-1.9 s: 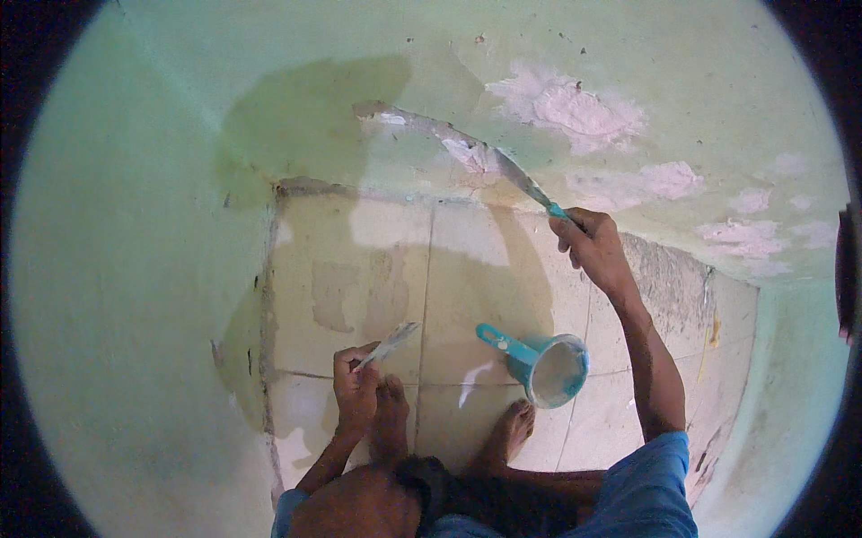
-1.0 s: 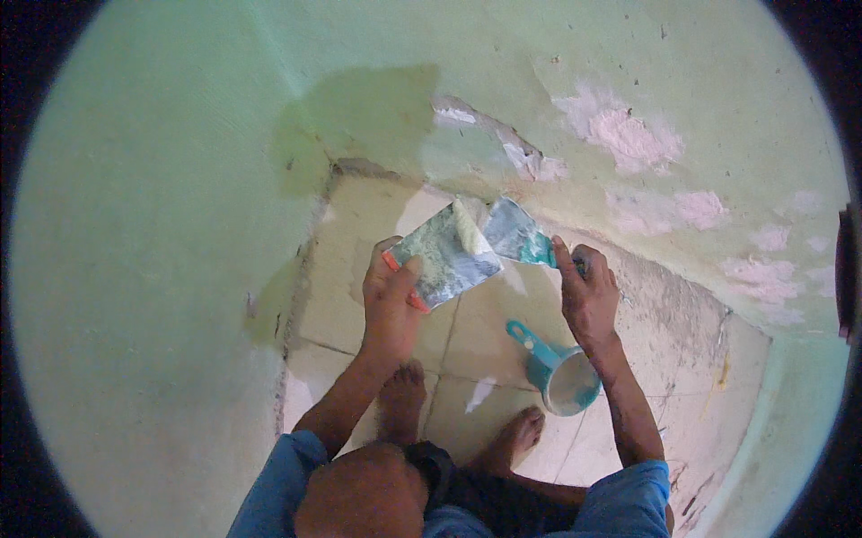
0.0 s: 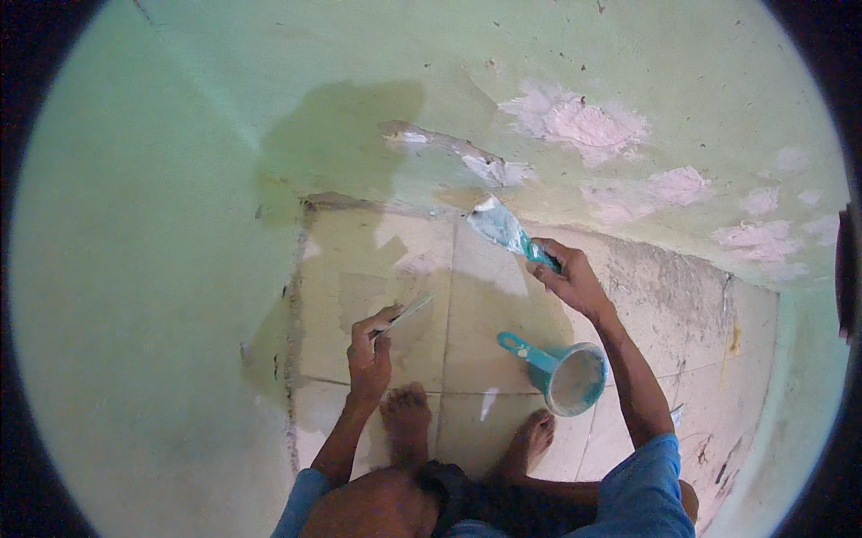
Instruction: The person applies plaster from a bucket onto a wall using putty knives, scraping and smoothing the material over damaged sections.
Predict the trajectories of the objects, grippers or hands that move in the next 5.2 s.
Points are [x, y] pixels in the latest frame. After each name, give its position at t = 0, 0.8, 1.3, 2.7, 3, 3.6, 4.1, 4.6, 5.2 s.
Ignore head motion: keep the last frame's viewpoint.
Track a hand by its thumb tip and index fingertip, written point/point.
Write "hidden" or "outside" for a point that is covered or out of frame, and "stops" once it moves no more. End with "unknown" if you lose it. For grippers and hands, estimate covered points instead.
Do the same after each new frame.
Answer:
teal-handled putty knife: [519, 241] [469, 228] [418, 214] [650, 333] [633, 367] [620, 287] [599, 295] [468, 282] [470, 293]
flat metal scraper with orange grip: [403, 315] [169, 357] [196, 342] [450, 335] [501, 326] [593, 325] [588, 347] [601, 383] [555, 352]
left hand: [386, 332]/[385, 321] [167, 390]/[148, 376] [187, 380]/[169, 362] [425, 327]/[443, 315] [475, 335]/[479, 328] [589, 356]/[581, 344] [580, 391]/[574, 363] [483, 329]/[470, 310] [491, 339]/[482, 324]
right hand: [530, 271]/[530, 249] [443, 241]/[477, 229] [396, 235]/[437, 218] [664, 354]/[659, 338] [642, 394]/[639, 373] [613, 362]/[596, 352] [608, 373]/[593, 364] [621, 393]/[624, 387] [546, 369]/[541, 360]

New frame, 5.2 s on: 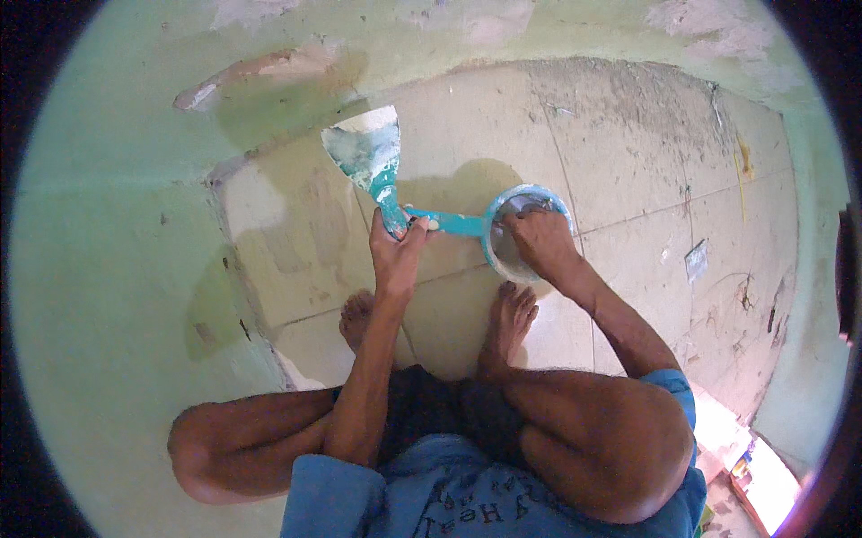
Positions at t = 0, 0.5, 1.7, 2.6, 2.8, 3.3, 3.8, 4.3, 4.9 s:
teal-handled putty knife: [379, 178] [378, 187] [466, 208] [435, 188] [450, 169] [341, 174] [73, 303] hidden [54, 407]
flat metal scraper with orange grip: [523, 208] [504, 248] [589, 139] [561, 163] [577, 157] [588, 122] [408, 73] [309, 63] [315, 29]
left hand: [425, 219]/[409, 206] [420, 217]/[403, 206] [431, 250]/[450, 245] [443, 210]/[427, 161] [421, 213]/[417, 167] [351, 231]/[333, 206] [129, 375]/[118, 328] [86, 474]/[74, 411] [84, 455]/[73, 398]
right hand: [518, 232]/[510, 223] [511, 239]/[505, 228] [652, 131]/[656, 131] [606, 193]/[589, 171] [615, 178]/[599, 149] [631, 161]/[597, 115] [463, 84]/[432, 79] [332, 64]/[326, 65] [350, 15]/[337, 22]

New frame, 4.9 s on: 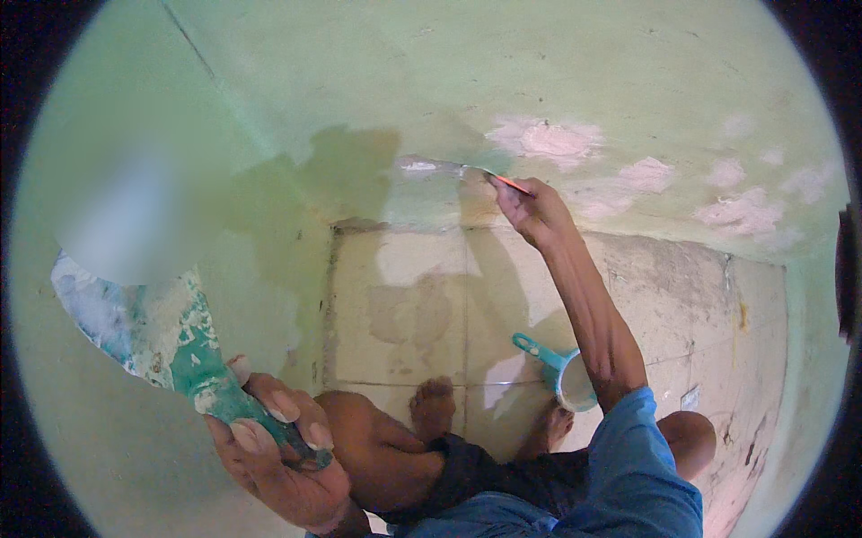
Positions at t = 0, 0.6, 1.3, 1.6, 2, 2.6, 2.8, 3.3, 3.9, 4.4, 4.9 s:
teal-handled putty knife: [186, 352] [233, 305] [407, 257] [420, 250] [430, 249] [430, 217] [447, 211] [421, 212] [447, 249] [447, 217] [459, 238]
flat metal scraper with orange grip: [493, 176] [503, 176] [522, 141] [516, 259] [568, 229] [559, 250] [535, 247] [552, 227] [567, 207] [516, 242] [574, 216]
left hand: [229, 426]/[223, 359] [267, 358]/[260, 323] [392, 317]/[397, 288] [403, 298]/[399, 252] [386, 302]/[397, 255] [421, 264]/[402, 234] [433, 263]/[414, 241] [401, 268]/[398, 240] [411, 269]/[411, 239] [446, 254]/[448, 237] [453, 281]/[448, 250]
right hand: [520, 181]/[508, 180] [526, 189]/[519, 186] [571, 191]/[559, 165] [557, 263]/[535, 236] [600, 243]/[582, 203] [586, 257]/[569, 229] [566, 255]/[545, 232] [581, 236]/[563, 213] [598, 220]/[578, 196] [550, 245]/[523, 238] [595, 222]/[576, 209]

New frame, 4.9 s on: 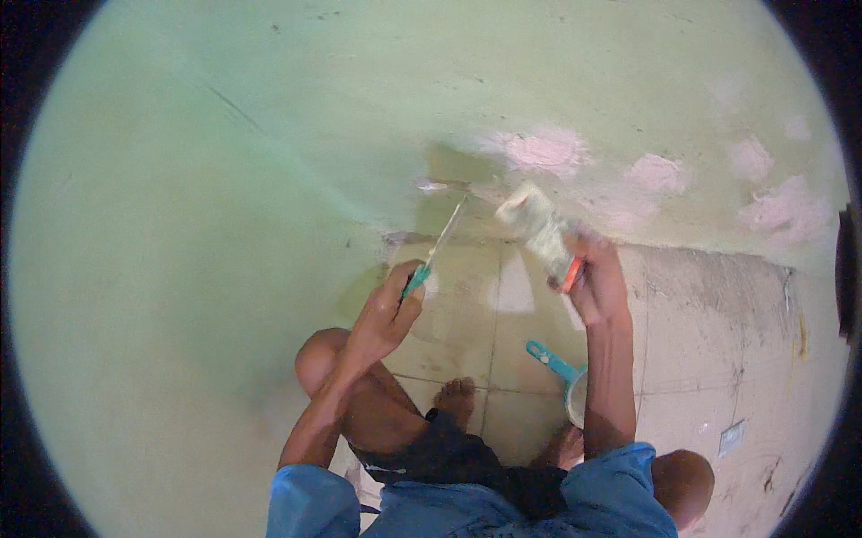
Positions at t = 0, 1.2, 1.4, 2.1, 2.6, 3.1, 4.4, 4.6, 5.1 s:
teal-handled putty knife: [430, 261] [430, 250] [419, 242] [439, 261] [446, 271] [448, 268] [349, 266] [280, 279] [249, 306]
flat metal scraper with orange grip: [543, 234] [505, 225] [462, 259] [469, 245] [478, 229] [499, 215] [569, 229] [542, 248] [470, 232]
left hand: [421, 299]/[421, 271] [422, 288]/[426, 269] [417, 279]/[428, 275] [434, 295]/[438, 279] [433, 299]/[430, 272] [432, 301]/[431, 284] [349, 308]/[340, 283] [290, 318]/[282, 293] [273, 346]/[258, 315]
right hand: [565, 239]/[549, 226] [525, 244]/[509, 233] [490, 268]/[475, 254] [496, 258]/[485, 260] [501, 254]/[485, 254] [520, 238]/[509, 239] [576, 250]/[569, 230] [540, 261]/[537, 248] [484, 237]/[479, 237]

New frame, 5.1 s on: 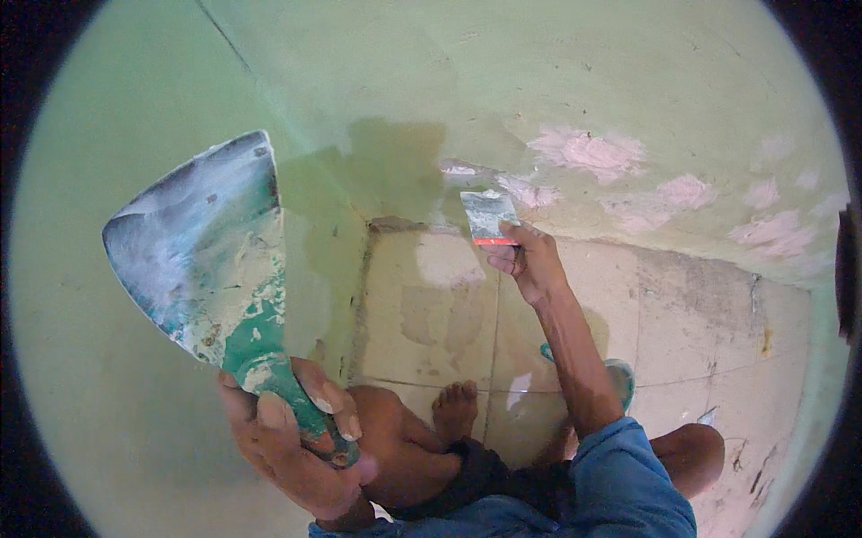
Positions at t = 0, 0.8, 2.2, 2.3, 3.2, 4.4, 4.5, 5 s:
teal-handled putty knife: [242, 336] [248, 317] [517, 316] [516, 316] [513, 321] [603, 342] [594, 340] [586, 342]
flat metal scraper with orange grip: [490, 219] [550, 179] [598, 388] [589, 391] [612, 391] [686, 302] [703, 306] [638, 371]
left hand: [303, 408]/[252, 346] [251, 373]/[259, 341] [533, 347]/[526, 335] [534, 347]/[526, 338] [534, 348]/[526, 343] [592, 362]/[588, 354] [583, 364]/[577, 350] [561, 361]/[576, 337]
right hand: [508, 226]/[498, 226] [578, 200]/[563, 195] [615, 398]/[615, 389] [602, 400]/[603, 394] [622, 404]/[619, 405] [701, 319]/[703, 308] [703, 333]/[706, 321] [661, 373]/[649, 357]

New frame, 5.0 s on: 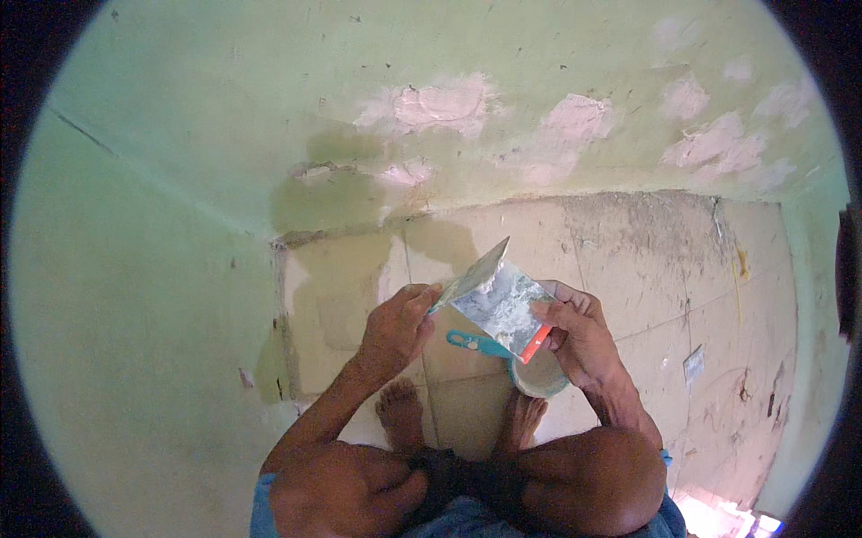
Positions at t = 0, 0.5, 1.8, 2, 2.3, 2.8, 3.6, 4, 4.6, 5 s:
teal-handled putty knife: [451, 292] [359, 305] [311, 377] [312, 377] [313, 381] [311, 379] [298, 296] [290, 287] [281, 352] [278, 360]
flat metal scraper with orange grip: [509, 309] [530, 243] [326, 182] [345, 169] [363, 162] [321, 181] [344, 258] [340, 261] [347, 195] [348, 179]
left hand: [430, 317]/[432, 287] [360, 333]/[349, 311] [324, 391]/[321, 389] [326, 392]/[322, 390] [326, 395]/[322, 392] [325, 391]/[319, 390] [324, 300]/[305, 293] [315, 289]/[302, 283] [305, 354]/[290, 351] [298, 363]/[285, 359]
right hand: [538, 306]/[523, 292] [560, 257]/[544, 237] [348, 186]/[342, 186] [366, 172]/[357, 167] [386, 174]/[376, 171] [341, 196]/[333, 190] [354, 273]/[357, 266] [355, 280]/[352, 247] [324, 220]/[370, 195] [322, 193]/[365, 180]

